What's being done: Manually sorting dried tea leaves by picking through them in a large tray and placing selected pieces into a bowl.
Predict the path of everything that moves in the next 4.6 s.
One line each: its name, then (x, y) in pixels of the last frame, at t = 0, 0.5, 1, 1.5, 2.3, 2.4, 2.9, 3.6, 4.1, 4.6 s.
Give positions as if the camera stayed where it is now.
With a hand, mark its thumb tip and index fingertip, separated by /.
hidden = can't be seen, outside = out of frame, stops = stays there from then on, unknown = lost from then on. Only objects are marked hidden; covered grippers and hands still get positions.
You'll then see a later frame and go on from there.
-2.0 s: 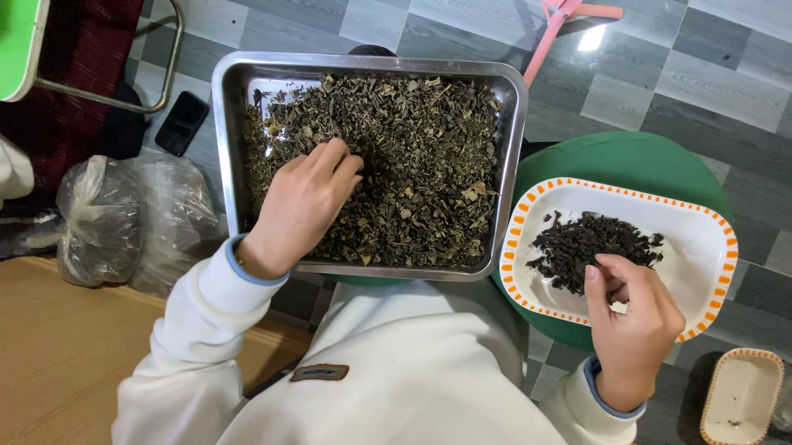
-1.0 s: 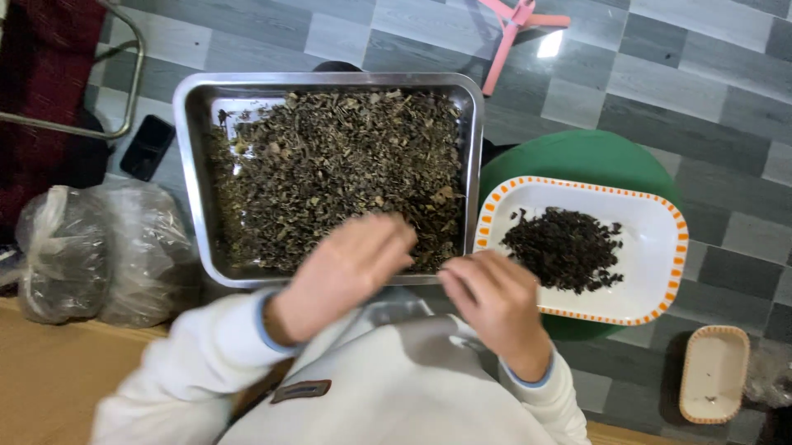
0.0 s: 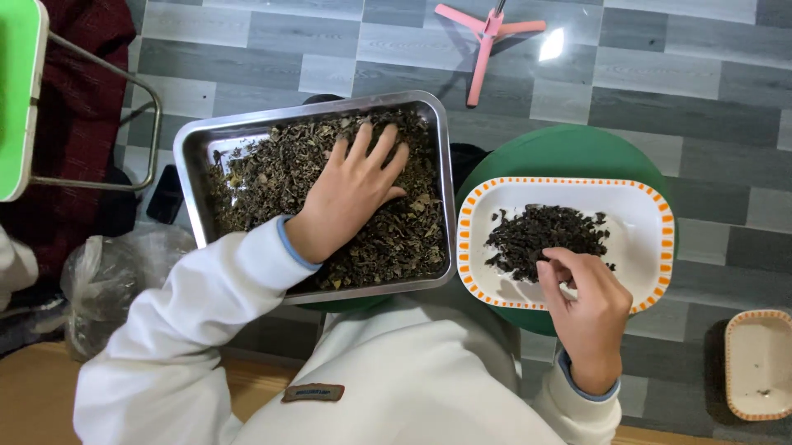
left hand: (398, 188)/(399, 140) (347, 202)/(370, 176) (356, 150)/(352, 147) (359, 138)/(363, 144) (342, 182)/(348, 180) (347, 207)/(356, 202) (389, 254)/(395, 253) (389, 249)/(388, 249) (377, 244)/(382, 249) (392, 258)/(394, 254)
right hand: (544, 262)/(549, 254) (543, 264)/(549, 254) (542, 264)/(550, 256) (540, 261)/(546, 254) (532, 262)/(538, 253) (513, 261)/(517, 252) (402, 251)/(402, 249) (404, 256)/(399, 250) (411, 245)/(404, 243) (541, 249)/(548, 240)

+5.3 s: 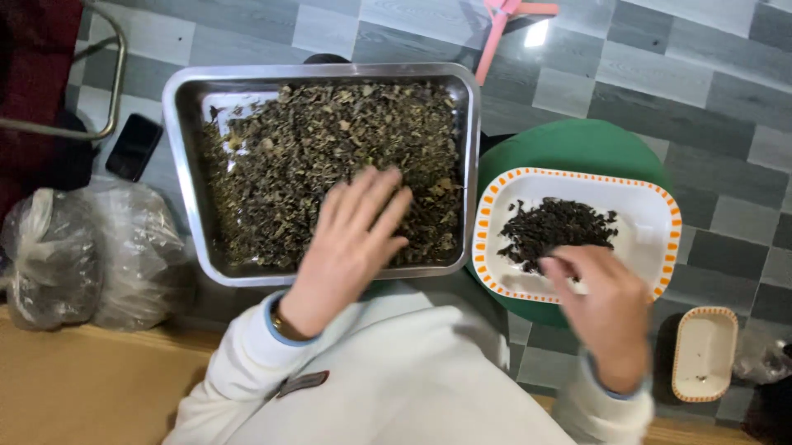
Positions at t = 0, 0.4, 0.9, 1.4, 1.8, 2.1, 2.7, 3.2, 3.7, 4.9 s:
left hand: (406, 237)/(411, 192) (369, 229)/(364, 187) (363, 225)/(359, 199) (368, 228)/(364, 200) (371, 229)/(365, 201) (374, 230)/(366, 201) (380, 233)/(369, 201) (359, 230)/(365, 197) (318, 186)/(336, 163) (375, 187)/(368, 188)
right hand: (547, 258)/(550, 257) (476, 194)/(478, 184) (374, 157)/(368, 152) (377, 154)/(364, 150) (379, 158)/(371, 156) (388, 159)/(371, 162) (554, 246)/(552, 227) (367, 166)/(338, 148) (360, 144)/(344, 137) (416, 174)/(422, 180)

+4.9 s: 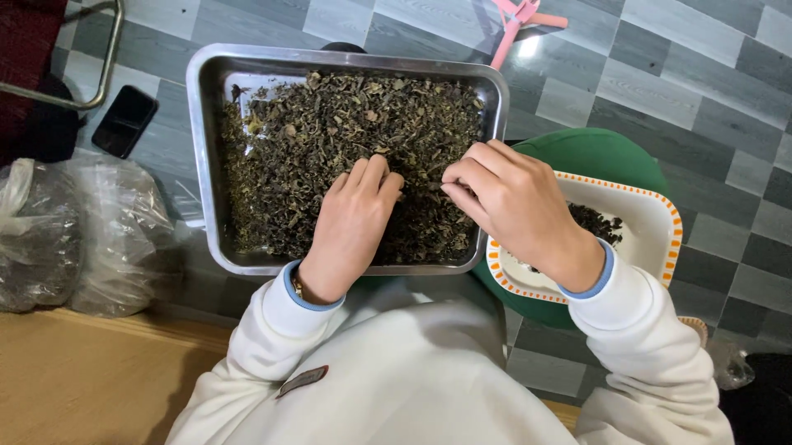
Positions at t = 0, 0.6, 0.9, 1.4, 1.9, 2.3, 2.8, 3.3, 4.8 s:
left hand: (398, 185)/(392, 185) (399, 187)/(396, 182) (397, 192)/(391, 188) (386, 195)/(390, 198) (403, 198)/(404, 196) (401, 206)/(400, 202) (412, 206)/(414, 196) (416, 215)/(410, 207) (410, 217)/(403, 203)
right hand: (449, 175)/(454, 182) (513, 202)/(517, 206) (469, 165)/(477, 161) (410, 201)/(417, 191) (421, 197)/(422, 198) (498, 203)/(498, 202) (507, 263)/(516, 254) (434, 220)/(446, 213) (424, 219)/(434, 202)

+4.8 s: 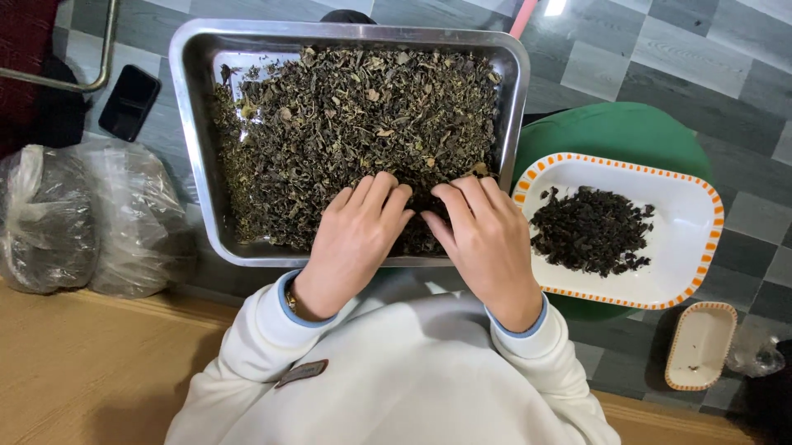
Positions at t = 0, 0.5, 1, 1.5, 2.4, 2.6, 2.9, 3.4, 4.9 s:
left hand: (413, 205)/(406, 190) (411, 198)/(403, 196) (419, 212)/(427, 209) (414, 215)/(418, 207) (408, 220)/(409, 221) (394, 214)/(391, 211) (356, 210)/(358, 210) (343, 255)/(315, 195) (373, 205)/(342, 127)
right hand: (427, 207)/(438, 191) (444, 217)/(456, 208) (424, 221)/(422, 209) (429, 213)/(423, 212) (439, 208)/(430, 215) (448, 208)/(442, 211) (524, 219)/(522, 220) (562, 263)/(577, 249) (396, 207)/(396, 161)

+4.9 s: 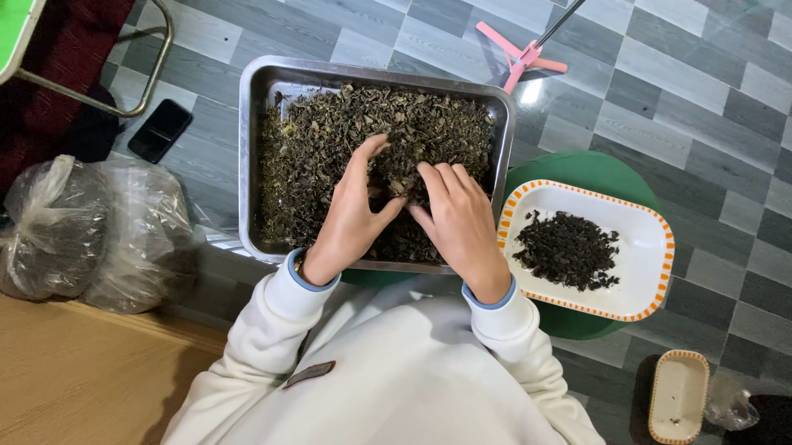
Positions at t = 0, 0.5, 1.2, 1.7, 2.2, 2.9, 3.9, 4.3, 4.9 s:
left hand: (400, 197)/(382, 130) (398, 201)/(387, 137) (397, 203)/(391, 138) (409, 204)/(402, 144) (397, 188)/(403, 162) (396, 180)/(395, 173) (384, 183)/(397, 169) (390, 186)/(396, 156) (399, 208)/(405, 158)
right hand: (414, 206)/(418, 165) (414, 210)/(427, 172) (417, 186)/(417, 167) (431, 196)/(436, 170) (561, 239)/(568, 229) (440, 213)/(444, 200) (427, 192)/(429, 192) (526, 225)/(530, 225) (439, 231)/(444, 216)

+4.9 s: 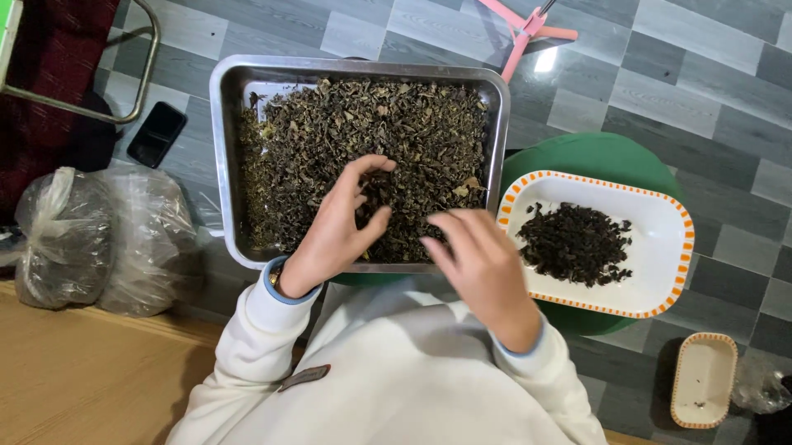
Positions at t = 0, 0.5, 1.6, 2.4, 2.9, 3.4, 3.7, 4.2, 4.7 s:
dark dried tea leaf: hidden hidden (419, 182) (417, 187) (420, 191) (418, 192) (418, 192) (418, 193) (420, 202)
left hand: (385, 210)/(387, 158) (395, 216)/(394, 156) (403, 193)/(395, 159) (407, 188)/(412, 175) (411, 190)/(418, 181) (408, 189)/(413, 183) (407, 191)/(415, 185) (408, 193)/(413, 187) (417, 210)/(413, 199)
right hand: (428, 232)/(432, 216) (403, 206)/(403, 193) (426, 181)/(426, 181) (427, 187)/(423, 185) (426, 189)/(423, 188) (421, 195)/(422, 188) (425, 192)/(423, 189) (421, 196)/(422, 191) (423, 213)/(427, 199)

